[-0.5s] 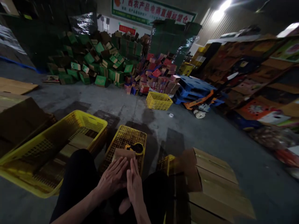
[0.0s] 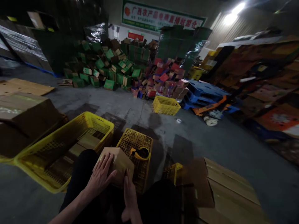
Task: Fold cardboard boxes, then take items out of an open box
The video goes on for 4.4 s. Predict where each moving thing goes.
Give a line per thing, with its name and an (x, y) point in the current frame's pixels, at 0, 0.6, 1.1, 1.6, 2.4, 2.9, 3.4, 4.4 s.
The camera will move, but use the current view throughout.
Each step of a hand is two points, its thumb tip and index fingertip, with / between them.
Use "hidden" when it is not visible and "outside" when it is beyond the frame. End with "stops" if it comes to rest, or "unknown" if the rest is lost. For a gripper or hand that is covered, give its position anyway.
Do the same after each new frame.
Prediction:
taped brown cardboard box: (117, 166) (131, 170) (131, 172) (131, 172) (131, 172) (125, 157) (85, 142) (45, 161)
left hand: (115, 171)/(113, 155) (114, 167)/(116, 156) (124, 177)/(128, 167) (122, 172)/(124, 162) (123, 174)/(123, 159) (114, 166)/(114, 151) (70, 148)/(60, 138) (9, 176)/(4, 170)
right hand: (127, 174)/(126, 167) (143, 172)/(149, 171) (135, 176)/(140, 170) (140, 177)/(144, 170) (145, 173)/(152, 168) (136, 160)/(146, 151) (103, 138)/(109, 130) (57, 151)/(65, 141)

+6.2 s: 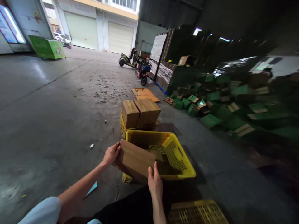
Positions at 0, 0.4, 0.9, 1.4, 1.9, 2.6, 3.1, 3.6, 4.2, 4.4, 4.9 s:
taped brown cardboard box: (135, 161) (147, 168) (190, 217) outside outside outside outside outside outside outside outside
left hand: (119, 147)/(120, 143) (128, 146)/(129, 144) (166, 183)/(165, 169) outside outside outside outside outside outside outside outside
right hand: (151, 167)/(156, 163) (168, 178)/(175, 173) outside outside outside outside outside outside outside outside outside

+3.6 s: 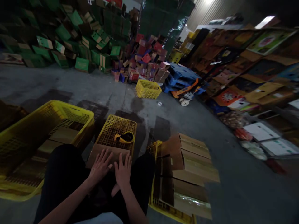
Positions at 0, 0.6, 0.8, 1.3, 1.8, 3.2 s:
left hand: (109, 163)/(112, 153) (107, 168)/(114, 156) (105, 169)/(114, 159) (100, 165)/(102, 155) (99, 157)/(94, 148) (101, 147)/(95, 146)
right hand: (116, 163)/(121, 154) (111, 167)/(115, 157) (110, 171)/(114, 160) (119, 168)/(123, 158) (123, 161)/(128, 154) (127, 146)/(129, 142)

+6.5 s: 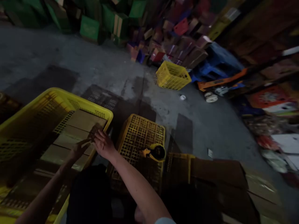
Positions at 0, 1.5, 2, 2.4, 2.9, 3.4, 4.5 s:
left hand: (90, 143)/(91, 140) outside outside unknown

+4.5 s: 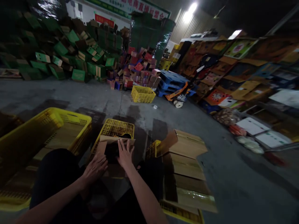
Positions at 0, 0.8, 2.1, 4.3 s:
left hand: (105, 165)/(109, 162) (104, 154)/(102, 143) (103, 149)/(107, 138) (103, 146)/(105, 138)
right hand: (119, 157)/(118, 141) (128, 153)/(122, 139) (130, 148)/(131, 142) (123, 154)/(120, 149)

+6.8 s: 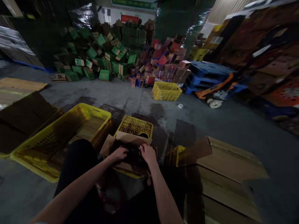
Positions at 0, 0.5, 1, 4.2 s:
brown cardboard box with loose flaps: (130, 156) (130, 156) (130, 158) (115, 140)
left hand: (127, 153)/(130, 150) (137, 161)/(141, 147) (121, 155)/(124, 144) (129, 152)/(127, 142)

